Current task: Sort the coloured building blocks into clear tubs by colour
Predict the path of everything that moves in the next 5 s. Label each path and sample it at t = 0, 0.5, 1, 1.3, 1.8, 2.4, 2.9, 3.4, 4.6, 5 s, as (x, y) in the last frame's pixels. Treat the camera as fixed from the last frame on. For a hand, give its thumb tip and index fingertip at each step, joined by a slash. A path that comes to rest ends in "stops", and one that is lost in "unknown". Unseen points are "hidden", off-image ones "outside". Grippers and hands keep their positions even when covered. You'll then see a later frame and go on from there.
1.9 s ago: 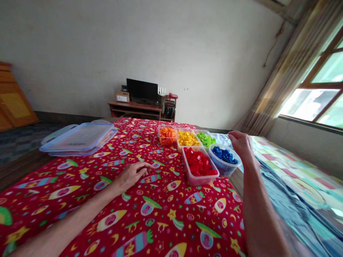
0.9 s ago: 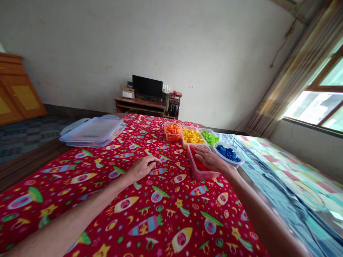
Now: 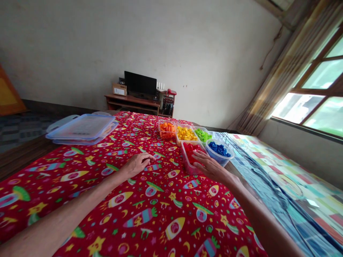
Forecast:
left hand: (150, 160)/(155, 162) (150, 161)/(155, 162) (150, 160)/(155, 162) (150, 161)/(155, 162) (150, 160)/(155, 162) (150, 160)/(155, 161) (150, 160)/(155, 162) (150, 160)/(155, 162) (143, 156)/(150, 158) (131, 149)/(138, 149)
right hand: (195, 165)/(190, 158) (194, 158)/(189, 150) (197, 159)/(191, 155) (191, 151)/(187, 151) (187, 145)/(186, 148) (192, 144)/(188, 141) (206, 151)/(206, 157) (209, 167)/(203, 167) (155, 168)/(157, 170) (154, 170)/(157, 171)

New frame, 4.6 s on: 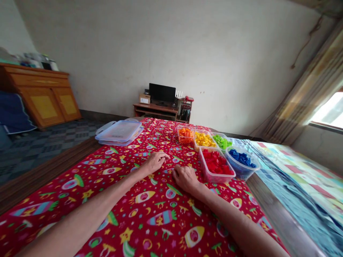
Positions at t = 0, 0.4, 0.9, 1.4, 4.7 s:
clear lid with blue rim and printed label: (121, 131) (121, 131) (121, 131) (121, 131) (183, 110)
left hand: (164, 158)/(169, 160) (154, 150)/(159, 151) (155, 148)/(159, 149) (179, 132)/(178, 136) (174, 121)/(172, 121)
right hand: (174, 170)/(176, 173) (173, 172)/(175, 174) (173, 173)/(175, 175) (172, 174)/(174, 176) (195, 123)/(194, 121)

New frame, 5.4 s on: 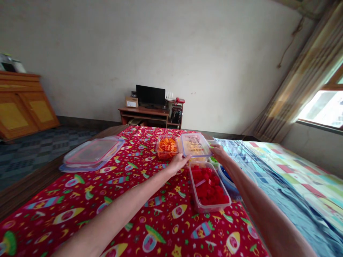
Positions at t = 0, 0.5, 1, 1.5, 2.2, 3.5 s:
clear tub of red blocks: (208, 188) (208, 188) (208, 188) (208, 188) (209, 187) (211, 204)
left hand: (194, 156)/(189, 161) (188, 157)/(183, 166) (187, 154)/(183, 163) (187, 155)/(183, 166) (197, 172)/(191, 180) (187, 164)/(191, 158)

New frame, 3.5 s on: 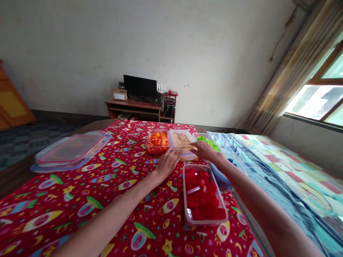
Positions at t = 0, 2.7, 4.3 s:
left hand: (179, 158)/(183, 152) (176, 158)/(178, 153) (143, 131)/(151, 128)
right hand: (191, 150)/(189, 145) (175, 138)/(175, 136) unknown

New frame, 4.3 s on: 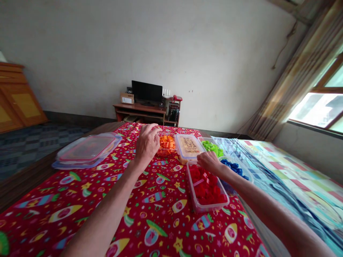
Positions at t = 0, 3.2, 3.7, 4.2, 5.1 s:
plain transparent lid: (86, 148) (90, 146) (108, 118) (162, 140) (165, 140)
left hand: (156, 134)/(163, 131) (92, 158)/(87, 159) (93, 131)/(99, 133) (152, 139)/(153, 143) unknown

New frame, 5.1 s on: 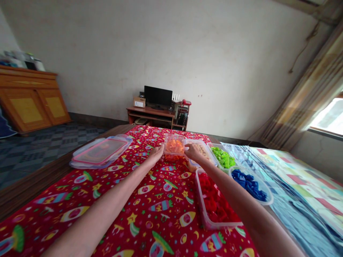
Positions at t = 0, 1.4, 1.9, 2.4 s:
plain transparent lid: (175, 145) (189, 135) (186, 137) (176, 146)
right hand: (188, 151)/(185, 146) (200, 147)/(198, 141) (198, 146)/(197, 142) (188, 151)/(185, 146)

